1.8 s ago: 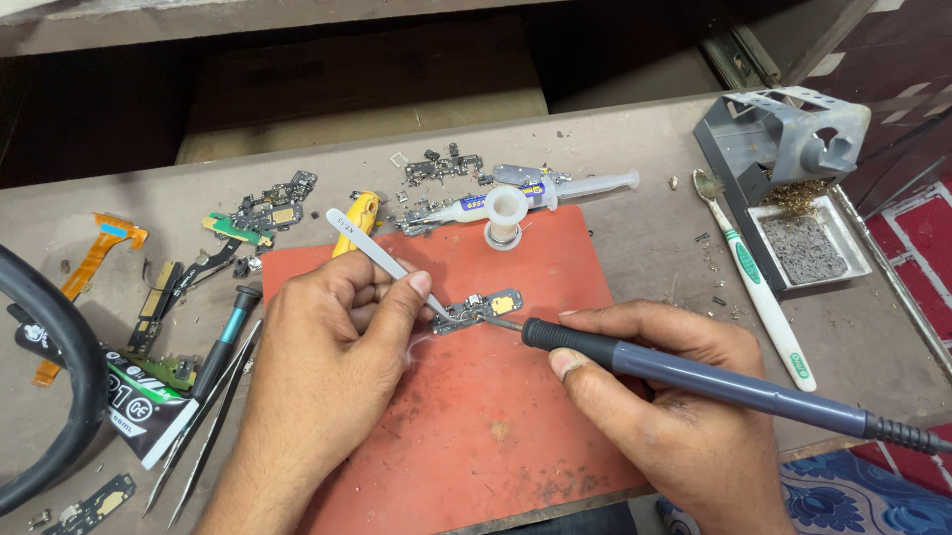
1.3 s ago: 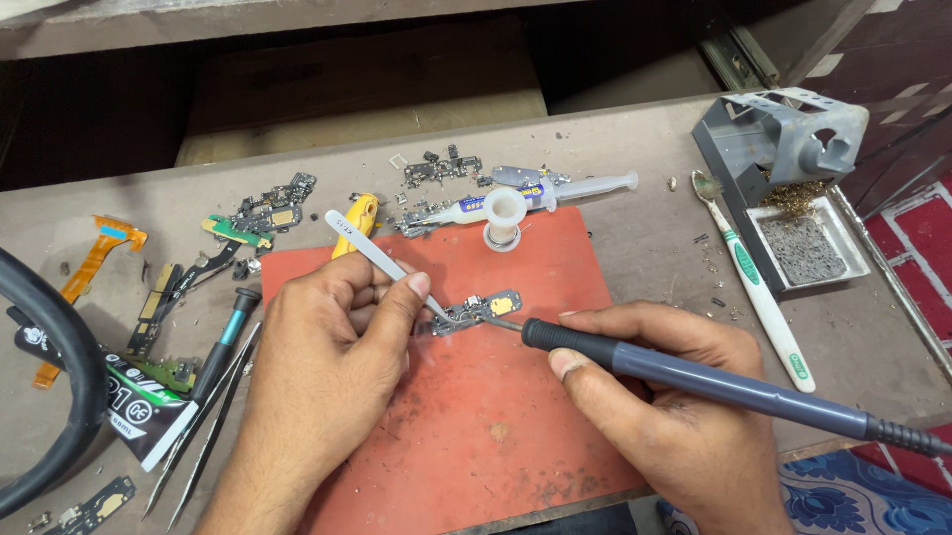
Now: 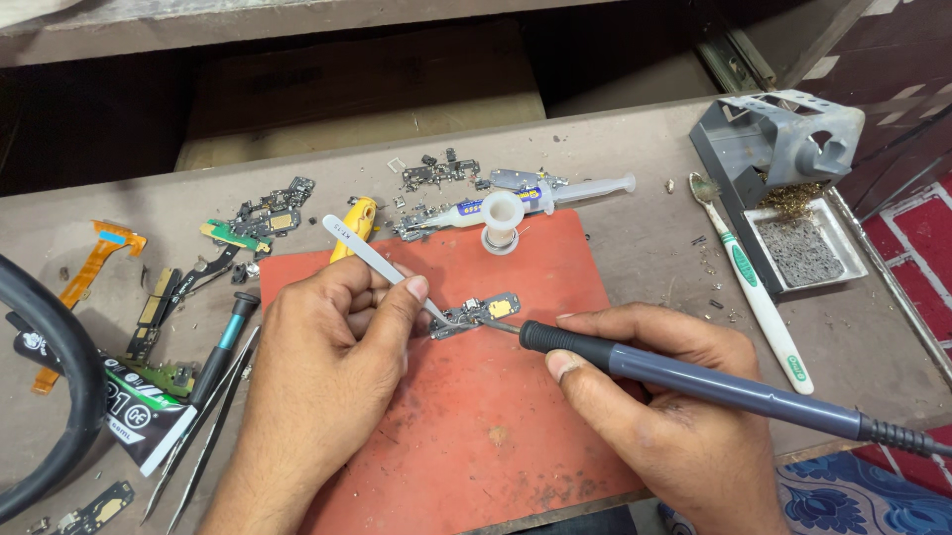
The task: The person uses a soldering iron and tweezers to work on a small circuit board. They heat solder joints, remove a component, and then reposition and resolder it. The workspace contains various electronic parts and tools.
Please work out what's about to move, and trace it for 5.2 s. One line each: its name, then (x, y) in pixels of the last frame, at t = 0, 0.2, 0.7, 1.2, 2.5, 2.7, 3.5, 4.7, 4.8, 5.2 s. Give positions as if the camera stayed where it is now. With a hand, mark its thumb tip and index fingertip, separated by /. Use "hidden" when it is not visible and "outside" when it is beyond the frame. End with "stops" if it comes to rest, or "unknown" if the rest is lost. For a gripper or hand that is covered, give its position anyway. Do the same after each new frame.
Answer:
blue-grey soldering iron: (698, 382) (698, 383) (697, 384) (698, 383) (704, 387) (725, 374) (726, 363) (719, 364) stops
silver curved-tip tweezers: (381, 265) (381, 264) (380, 266) (380, 267) (373, 269) (376, 270) (396, 200) (350, 277) (349, 277) (344, 289)
left hand: (421, 279)/(415, 308) (421, 278)/(413, 309) (421, 279)/(417, 314) (416, 286)/(417, 309) (410, 287)/(413, 319) (413, 289)/(414, 317) (421, 211)/(413, 232) (378, 291)/(364, 322) (382, 289)/(364, 317) (379, 306)/(365, 334)
right hand: (565, 366)/(563, 336) (561, 363)/(558, 334) (559, 366)/(559, 333) (559, 365)/(560, 335) (570, 366)/(567, 338) (595, 338)/(590, 308) (606, 324)/(596, 295) (598, 335)/(593, 303) stops

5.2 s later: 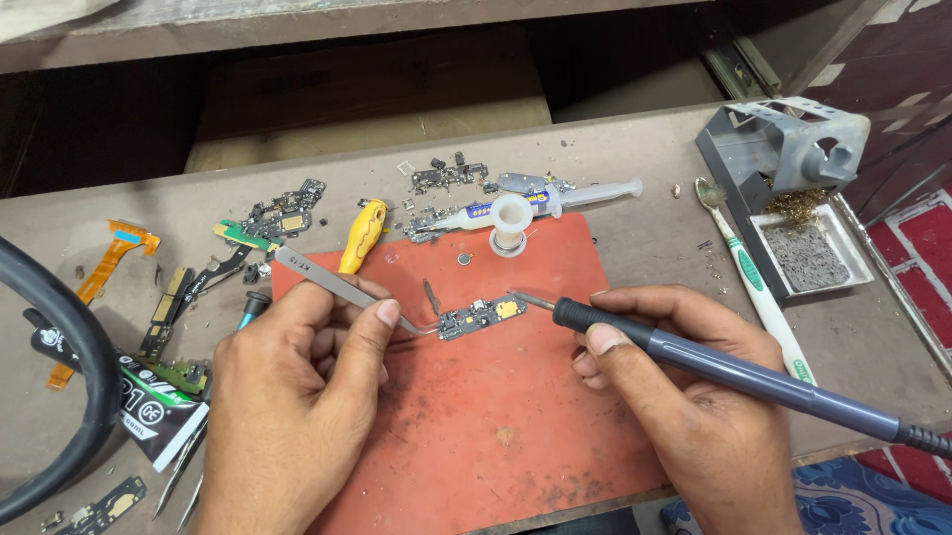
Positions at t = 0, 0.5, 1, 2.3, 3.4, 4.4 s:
blue-grey soldering iron: (723, 369) (730, 367) (740, 358) (744, 364) (744, 365) (749, 369)
silver curved-tip tweezers: (350, 291) (351, 291) (451, 321) (455, 316) (462, 320) (463, 322)
small black circuit board with gold pad: (482, 315) (478, 314) (512, 325) (508, 307) stops
left hand: (384, 308)/(370, 337) (385, 310)/(373, 333) (476, 346)/(467, 360) (481, 341)/(470, 356) (484, 344)/(480, 354) (487, 345)/(478, 353)
right hand: (602, 338)/(597, 305) (605, 337)/(600, 329) (629, 319)/(617, 303) (620, 323)/(609, 306) (621, 325)/(607, 311) (625, 336)/(609, 322)

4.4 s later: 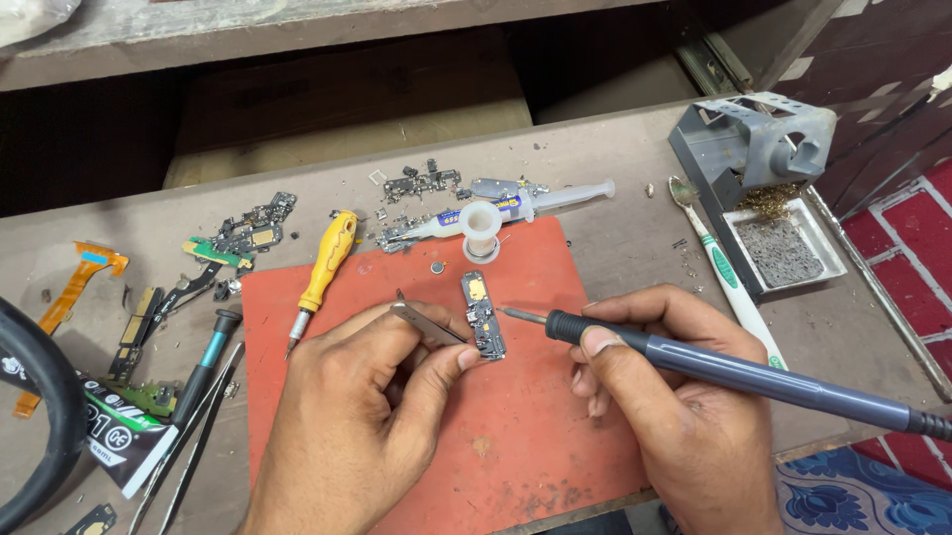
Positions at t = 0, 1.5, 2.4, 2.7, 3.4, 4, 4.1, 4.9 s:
blue-grey soldering iron: (720, 369) (725, 390) (723, 409) (723, 411) (722, 437) stops
silver curved-tip tweezers: (436, 331) (433, 329) (432, 326) (432, 326) (430, 325) (435, 329) (435, 331) (443, 349)
right hand: (598, 340)/(583, 326) (591, 369)/(591, 373) (581, 369)/(585, 377) (583, 371)/(585, 379) (580, 386)/(584, 389) stops

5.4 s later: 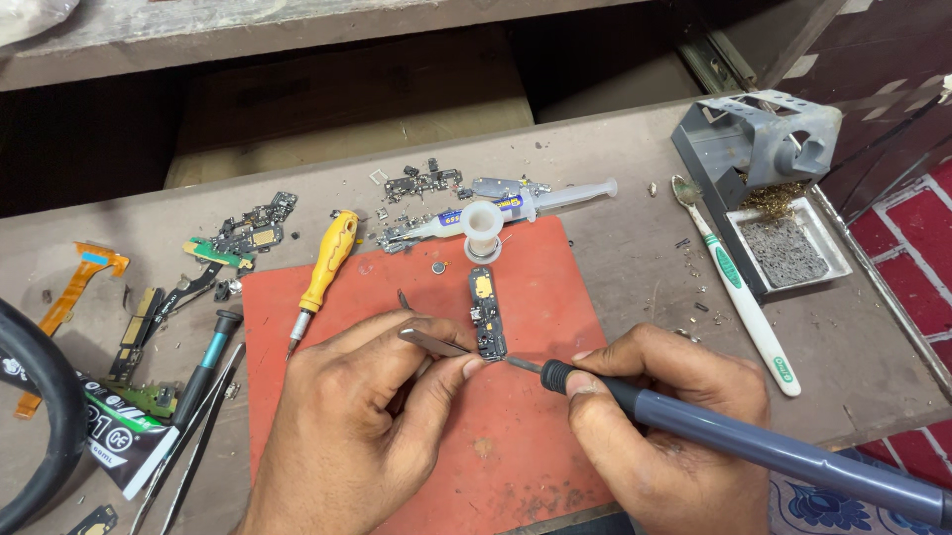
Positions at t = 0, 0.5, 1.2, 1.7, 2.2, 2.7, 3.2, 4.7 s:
blue-grey soldering iron: (726, 434) (723, 436) (663, 463) (664, 464) (665, 461) (665, 461) (666, 461) (670, 455)
silver curved-tip tweezers: (442, 348) (437, 343) (434, 339) (434, 337) (435, 340) (435, 338) (439, 343) (423, 355)
left hand: (461, 364)/(458, 363) (461, 363)/(452, 362) (456, 360)/(449, 366) (457, 360)/(451, 362) (457, 362)/(449, 365) (458, 359)/(447, 364) (461, 365)/(459, 362) (438, 364)/(433, 352)
right hand: (586, 382)/(585, 386) (585, 386)/(587, 389) (573, 409)/(581, 382) (574, 409)/(582, 378) (578, 406)/(584, 383) stops

